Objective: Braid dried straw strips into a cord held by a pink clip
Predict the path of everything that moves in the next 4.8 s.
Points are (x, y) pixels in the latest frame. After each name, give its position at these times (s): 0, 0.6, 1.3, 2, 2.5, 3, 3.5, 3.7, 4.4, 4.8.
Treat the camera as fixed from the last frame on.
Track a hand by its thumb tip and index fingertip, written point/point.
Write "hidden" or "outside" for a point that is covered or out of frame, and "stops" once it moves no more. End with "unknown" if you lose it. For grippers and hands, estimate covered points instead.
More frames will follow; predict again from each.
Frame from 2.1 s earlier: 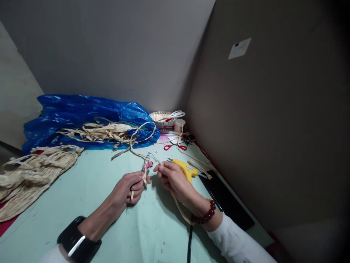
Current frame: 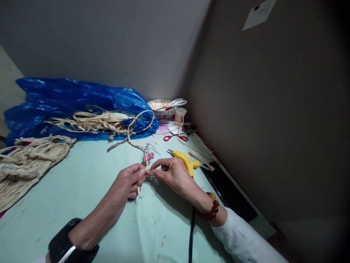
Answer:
left hand: (150, 168)/(145, 177) (149, 168)/(145, 176) (151, 169)/(148, 171) (148, 171)/(147, 175) (141, 175)/(143, 178) (141, 171)/(142, 178) (149, 172)/(144, 178) stops
right hand: (149, 171)/(151, 173) (150, 171)/(148, 173) (152, 171)/(155, 176) (146, 172)/(148, 182) (146, 171)/(145, 180) (148, 173)/(149, 176) (146, 172)/(148, 178) (146, 172)/(147, 179) (147, 172)/(149, 177) (150, 174)/(148, 175)

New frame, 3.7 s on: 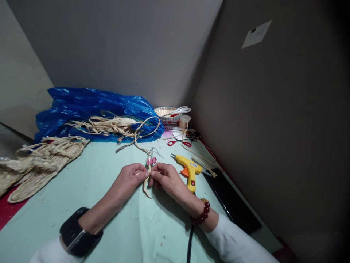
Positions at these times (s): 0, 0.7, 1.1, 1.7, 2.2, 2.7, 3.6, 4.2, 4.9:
left hand: (151, 173)/(147, 178) (151, 170)/(149, 177) (150, 172)/(148, 181) (151, 173)/(151, 180) (152, 171)/(151, 175) (152, 169)/(152, 174) (150, 175)/(151, 176) (150, 173)/(150, 181) (148, 167)/(149, 170)
right hand: (150, 173)/(151, 179) (151, 173)/(152, 177) (153, 176)/(151, 176) (150, 177)/(153, 185) (154, 186)/(148, 183) (156, 165)/(153, 167) (152, 174)/(151, 180) (152, 173)/(153, 176) (153, 169)/(155, 175)

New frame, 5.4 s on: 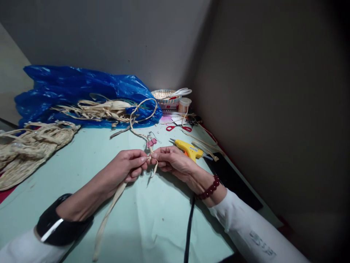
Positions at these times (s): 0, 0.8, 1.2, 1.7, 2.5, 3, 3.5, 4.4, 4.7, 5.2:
long dried straw strip: (201, 142) (201, 142) (201, 142) (201, 142) (201, 142) (201, 142) (194, 127) (170, 162) (169, 160) (162, 155)
right hand: (151, 158)/(155, 163) (151, 158)/(149, 160) (149, 160)/(150, 155) (145, 164)/(151, 164) (158, 161)/(161, 169) (156, 163)/(158, 169) (197, 134)/(193, 136) (176, 123)/(175, 128) (173, 124)/(174, 130) (173, 129)/(177, 132)

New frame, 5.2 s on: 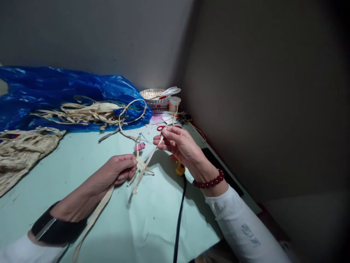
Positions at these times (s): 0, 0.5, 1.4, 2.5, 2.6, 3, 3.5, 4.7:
long dried straw strip: (150, 157) (158, 154) (143, 162) (155, 178) (155, 178) (163, 194) (160, 197) (142, 164)
right hand: (161, 131)/(165, 133) (172, 140)/(169, 142) (150, 154)/(137, 161) (154, 180)/(151, 184) (154, 200)/(151, 206) (160, 157)/(165, 158) (147, 158)/(146, 162) (142, 160)/(147, 172)

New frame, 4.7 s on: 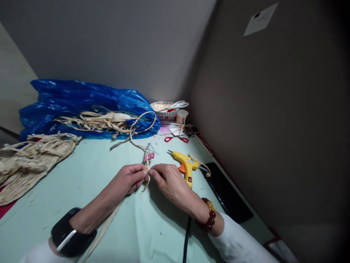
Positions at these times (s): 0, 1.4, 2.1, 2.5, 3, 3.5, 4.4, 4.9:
long dried straw strip: (151, 175) (187, 234) hidden hidden hidden (110, 227) (129, 222) (127, 227)
left hand: (151, 170)/(147, 179) (149, 173)/(145, 182) (151, 172)/(147, 177) (150, 173)/(147, 178) (146, 172)/(144, 179) (145, 172)/(143, 182) (144, 175)/(143, 183) (143, 172)/(142, 181)
right hand: (152, 171)/(156, 184) (153, 176)/(156, 184) (145, 187)/(141, 187) (145, 184)/(141, 182) (143, 186)/(141, 188) (145, 174)/(146, 183) (147, 173)/(146, 179) (149, 173)/(147, 177)

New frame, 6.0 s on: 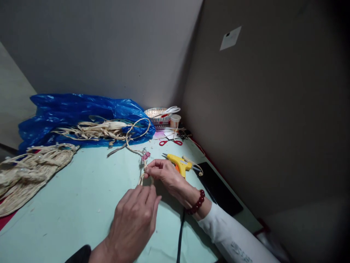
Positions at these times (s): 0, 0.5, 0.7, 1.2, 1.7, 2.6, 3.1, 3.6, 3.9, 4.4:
long dried straw strip: (151, 182) (126, 219) (125, 220) (125, 220) (123, 217) (117, 212) (149, 208) (147, 212) (150, 218) (150, 216)
left hand: (156, 197)/(157, 192) (148, 175)/(145, 179) (148, 177)/(143, 181) (144, 178)/(141, 183) (141, 180)/(138, 185) (143, 178)/(138, 183) (143, 180)/(142, 186) (140, 178)/(138, 188) (141, 183)/(139, 190) (134, 197)/(142, 188)
right hand: (146, 171)/(147, 173) (143, 176)/(145, 177) (145, 177)/(144, 177) (150, 181)/(148, 181) (140, 186)/(143, 191) (145, 179)/(140, 179) (143, 179)/(141, 185) (141, 176)/(138, 178) (144, 178)/(137, 182) (141, 181)/(139, 186)

